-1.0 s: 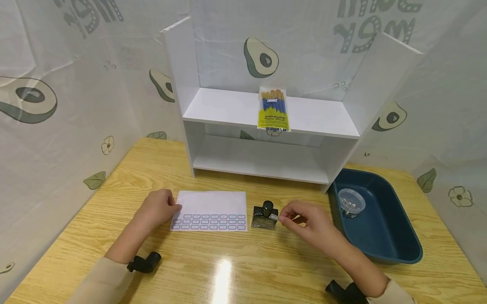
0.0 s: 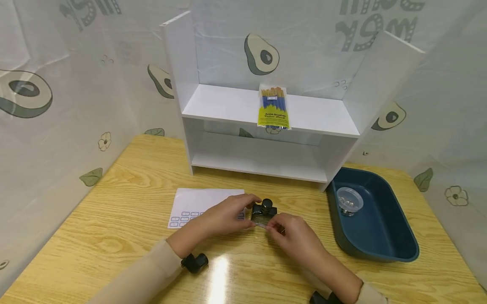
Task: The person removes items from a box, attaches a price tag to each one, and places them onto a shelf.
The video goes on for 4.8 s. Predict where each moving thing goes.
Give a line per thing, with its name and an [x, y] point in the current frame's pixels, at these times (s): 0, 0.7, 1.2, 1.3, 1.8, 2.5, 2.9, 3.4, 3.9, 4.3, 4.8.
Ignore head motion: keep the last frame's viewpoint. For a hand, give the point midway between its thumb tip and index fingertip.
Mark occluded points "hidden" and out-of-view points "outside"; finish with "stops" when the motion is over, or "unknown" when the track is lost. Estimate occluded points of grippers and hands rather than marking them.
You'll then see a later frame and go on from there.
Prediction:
black perfume bottle: [264, 213] [264, 212] [264, 212] [264, 212] [264, 212] [264, 212] [264, 211] [263, 213] [263, 213] [263, 213] [258, 198]
small blue-bordered price sticker: [261, 225] [261, 223] [262, 223] [262, 223] [263, 221] [261, 221] [261, 221] [260, 221] [261, 220] [261, 220] [255, 205]
left hand: [263, 214] [266, 217] [265, 218] [265, 218] [265, 217] [265, 216] [266, 217] [224, 170] [191, 135] [195, 138] [195, 141]
right hand: [271, 230] [271, 229] [272, 228] [272, 227] [276, 229] [271, 215] [270, 216] [270, 217] [270, 216] [270, 217] [265, 200]

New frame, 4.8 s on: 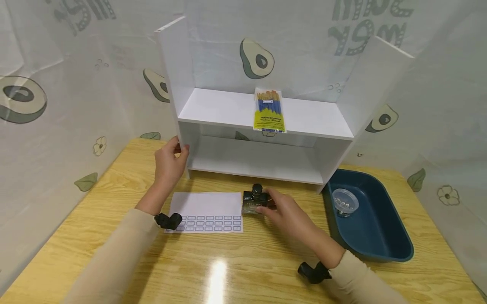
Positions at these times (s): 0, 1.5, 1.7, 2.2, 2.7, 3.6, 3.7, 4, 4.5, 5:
black perfume bottle: [255, 201] [230, 158] stops
clear round tub of metal pins: [345, 202] [345, 202] [345, 202] [345, 202] [345, 202] [345, 201] [345, 201] [346, 202] [356, 195] [335, 195]
small blue-bordered price sticker: [252, 208] [228, 163] stops
right hand: [262, 202] [239, 157] [240, 157] [252, 167] [302, 191] [349, 200] [349, 200] [350, 201] [359, 195] [338, 194]

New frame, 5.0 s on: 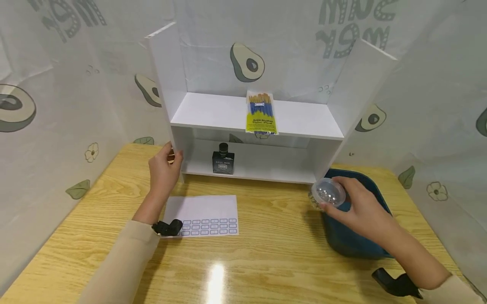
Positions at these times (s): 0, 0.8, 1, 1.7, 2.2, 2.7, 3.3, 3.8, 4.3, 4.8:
white sheet of price labels: [201, 215] [202, 216] [203, 218] [201, 221] [201, 221] [210, 205] [249, 196] [260, 178] [248, 179] [249, 185]
clear round tub of metal pins: [327, 194] [263, 217] [262, 217] [259, 216] [260, 216] stops
left hand: [184, 147] [201, 196] [203, 205] [196, 205] [194, 205] [201, 187] [228, 182] [239, 189] [245, 190] [257, 196]
right hand: [330, 193] [268, 215] [266, 214] [263, 214] [263, 214] [269, 195] [279, 191] [291, 181] [296, 178] [265, 197]

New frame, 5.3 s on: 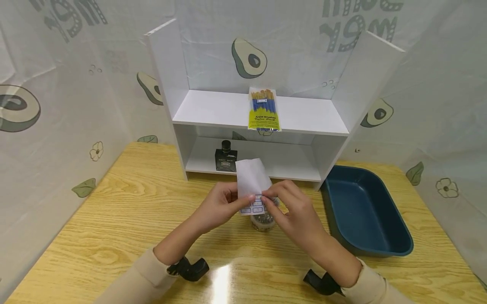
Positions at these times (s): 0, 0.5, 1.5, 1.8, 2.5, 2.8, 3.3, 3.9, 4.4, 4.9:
white sheet of price labels: [253, 184] [256, 185] [218, 236] [215, 246] stops
small blue-bordered price sticker: [258, 198] [256, 200] [265, 204] [269, 213] [266, 227] stops
left hand: [260, 195] [258, 187] [210, 200] [209, 211] [214, 204] [236, 205] [266, 215] stops
right hand: [268, 200] [267, 205] [277, 207] [277, 213] [275, 229] [273, 233] [273, 232] [272, 232] [274, 231] [280, 219]

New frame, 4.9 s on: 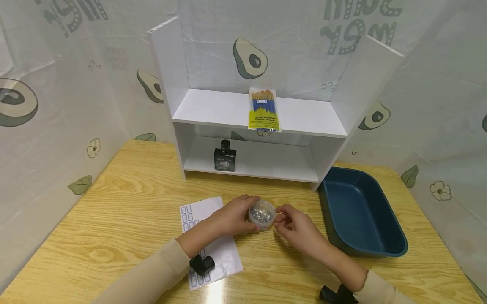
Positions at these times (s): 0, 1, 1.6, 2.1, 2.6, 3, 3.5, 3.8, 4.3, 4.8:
clear round tub of metal pins: [262, 215] [261, 215] [262, 216] [261, 217] [261, 218] [264, 212] [274, 186] [280, 170] [282, 163] [277, 163]
left hand: [265, 214] [266, 216] [266, 217] [265, 210] [221, 167] [183, 148] [183, 140] stops
right hand: [278, 219] [269, 215] [268, 215] [265, 218] [266, 217] [270, 211] [280, 186] [288, 170] [290, 163] [284, 161]

